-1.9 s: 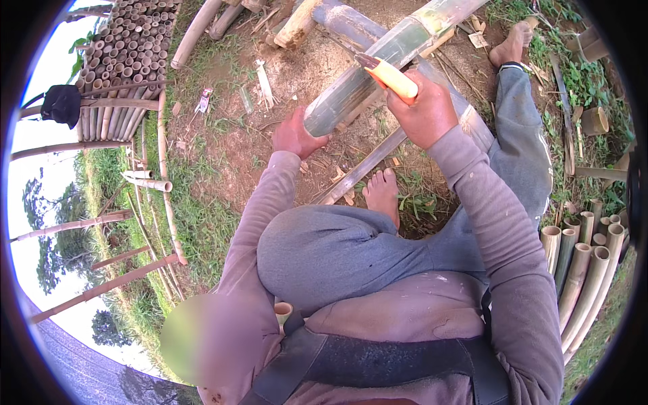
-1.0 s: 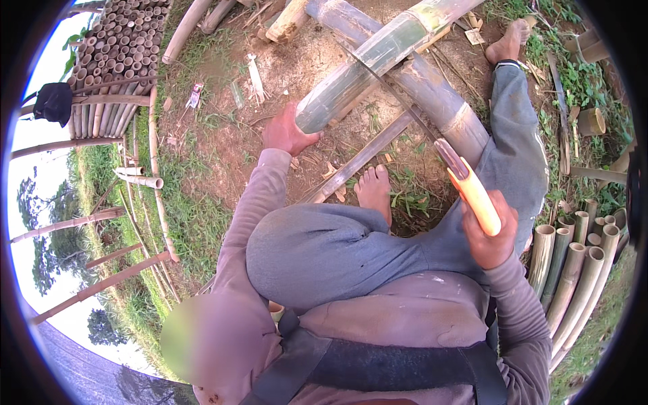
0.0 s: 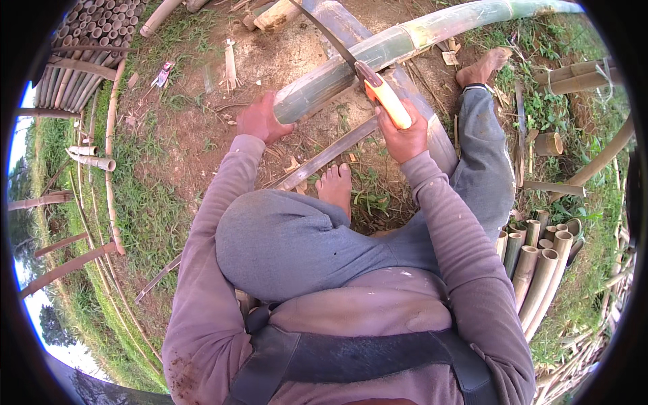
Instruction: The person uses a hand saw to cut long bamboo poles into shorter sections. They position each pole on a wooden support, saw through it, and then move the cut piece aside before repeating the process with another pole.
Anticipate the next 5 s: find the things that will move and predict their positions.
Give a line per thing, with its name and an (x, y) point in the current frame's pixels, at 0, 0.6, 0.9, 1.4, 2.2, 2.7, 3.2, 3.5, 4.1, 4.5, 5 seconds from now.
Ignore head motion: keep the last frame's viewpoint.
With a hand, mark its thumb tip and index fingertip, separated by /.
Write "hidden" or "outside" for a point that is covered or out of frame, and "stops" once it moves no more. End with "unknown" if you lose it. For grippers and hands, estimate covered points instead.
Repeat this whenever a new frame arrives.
hand saw with orange handle: (356, 65) (369, 78) (382, 95) (389, 103) (373, 83) (361, 65) (362, 68) (408, 132) (365, 69) (406, 132) (412, 144)
long green bamboo pole: (446, 24) (419, 35) (414, 38) (419, 37) (419, 36) (420, 35) (420, 35) (417, 35) (412, 36) (413, 37) (421, 35)
right hand: (376, 110)/(383, 107) (408, 115)/(412, 98) (425, 133)/(428, 114) (425, 148)/(424, 127) (394, 121)/(399, 102) (382, 77)/(386, 61) (386, 74)/(391, 64) (450, 178)/(451, 155) (392, 102)/(395, 86) (443, 181)/(443, 161) (446, 193)/(451, 168)

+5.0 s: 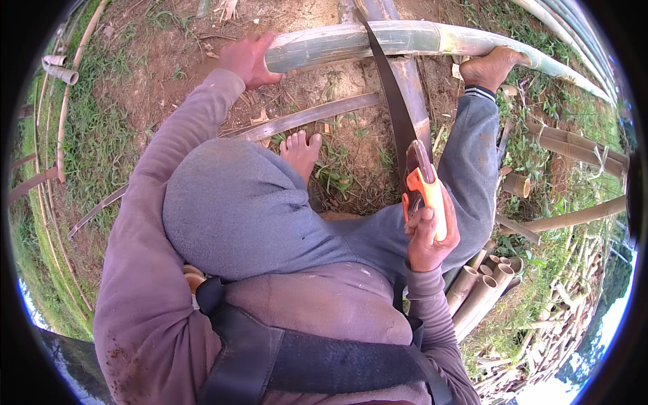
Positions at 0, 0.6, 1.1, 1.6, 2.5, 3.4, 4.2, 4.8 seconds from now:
hand saw with orange handle: (407, 137) (405, 132) (404, 132) (402, 122) (382, 30) (404, 120) (386, 87) (385, 71)
right hand: (427, 198)/(438, 174) (423, 195)/(430, 174) (424, 193)/(432, 172) (422, 174)/(432, 150) (391, 40)/(394, 38) (418, 158)/(416, 162) (403, 97)/(403, 101) (403, 100)/(402, 108)

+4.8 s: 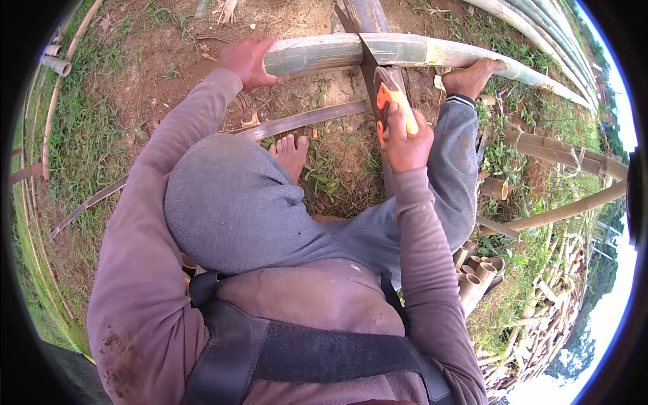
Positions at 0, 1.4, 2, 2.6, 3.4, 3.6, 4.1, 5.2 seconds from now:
hand saw with orange handle: (379, 83) (381, 102) (372, 79) (366, 61) (369, 107) (367, 100) (371, 134) (363, 112)
long green bamboo pole: (440, 53) (444, 54) (494, 72) (508, 78) (495, 56) (495, 65) (490, 65) (485, 62)
right hand: (394, 111)/(391, 117) (399, 125)/(397, 134) (386, 104)/(388, 107) (377, 85)/(380, 92) (383, 144)/(388, 149) (380, 131)/(385, 137) (384, 172)/(391, 178) (374, 144)/(382, 145)

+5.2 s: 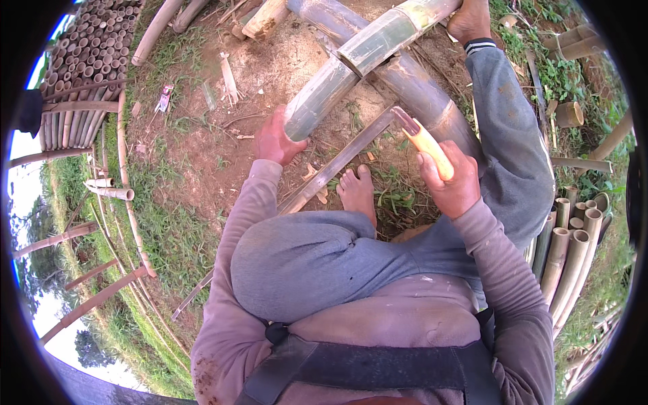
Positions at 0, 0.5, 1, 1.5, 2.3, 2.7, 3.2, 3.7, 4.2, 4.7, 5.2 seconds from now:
hand saw with orange handle: (397, 114) (364, 105) (373, 124) stops
long green bamboo pole: (415, 16) (415, 16) (415, 16) (415, 16) outside outside outside outside (373, 5) (340, 2) (321, 28)
short green bamboo offcut: (320, 97) (277, 108) (472, 138) hidden hidden hidden hidden hidden hidden hidden hidden
left hand: (304, 140)/(281, 106) (300, 155)/(278, 127) (376, 96)/(380, 51) (286, 28)/(285, 9) (364, 62)/(340, 58) (374, 59)/(359, 63) (357, 58)/(347, 60) (292, 135)/(304, 126) (198, 252)/(213, 240) (235, 221)/(239, 165) (185, 273)/(184, 244)
right hand: (412, 150)/(423, 146) (372, 171)/(387, 135) (470, 140)/(447, 129) unknown

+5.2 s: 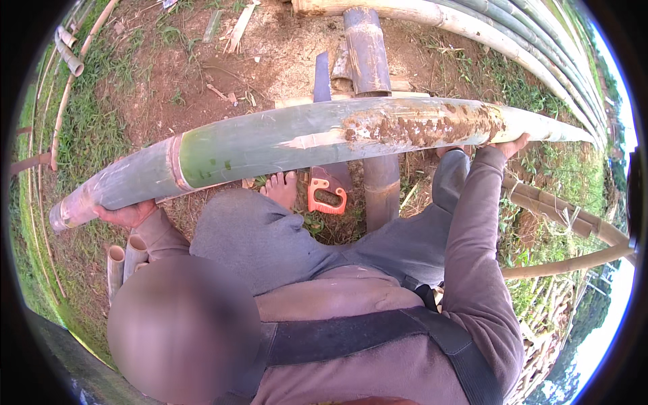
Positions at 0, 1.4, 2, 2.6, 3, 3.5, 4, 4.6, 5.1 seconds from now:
long green bamboo pole: (385, 127) (225, 118) (221, 141) (223, 129) (247, 93) (228, 117) stops
long thin bamboo strip: (127, 205) (127, 205) (127, 205) (127, 205) (127, 205) (127, 205) (127, 205) (195, 169) (161, 228)
shorter bamboo measuring stick: (255, 169) (255, 169) (255, 169) (255, 169) (255, 169) (210, 175) (207, 201) (219, 202) (161, 224)
left hand: (96, 204)/(104, 167) (133, 164)/(148, 135) (167, 156)/(189, 128) (138, 148)/(153, 133) (151, 141)/(152, 142) (232, 170)/(231, 155) (230, 188)/(231, 172) (198, 170)/(203, 155) (197, 180)/(202, 165)
right hand: (531, 140)/(514, 114) (337, 202)/(332, 192) (406, 130)/(403, 133) (448, 89)/(429, 89) (383, 83)/(382, 89) (369, 112)/(371, 112) (324, 179)/(328, 166) (319, 207)/(317, 187) (297, 171)/(297, 135)

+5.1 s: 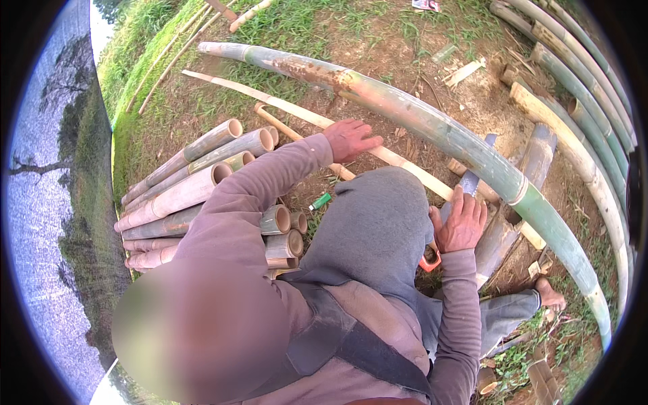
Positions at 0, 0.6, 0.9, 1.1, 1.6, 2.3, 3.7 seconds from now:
hand saw with orange handle: (458, 197) (458, 197) (458, 197) (458, 197) (458, 197) (444, 203) (511, 244)
long thin bamboo strip: (359, 142) (329, 118) (318, 114) (324, 113) (458, 125) (451, 138) (436, 132)
left hand: (362, 146)/(377, 141) (402, 153)/(420, 148) (394, 146)/(411, 142) (403, 148)/(421, 143) (425, 134)/(437, 120) (420, 128)/(432, 116) (420, 125)/(431, 114)
right hand: (438, 210)/(461, 186) (474, 214)/(486, 196) (465, 206)/(478, 189) (472, 210)/(486, 193) (496, 184)/(510, 171) (402, 259)/(415, 243) (481, 287)/(490, 288)

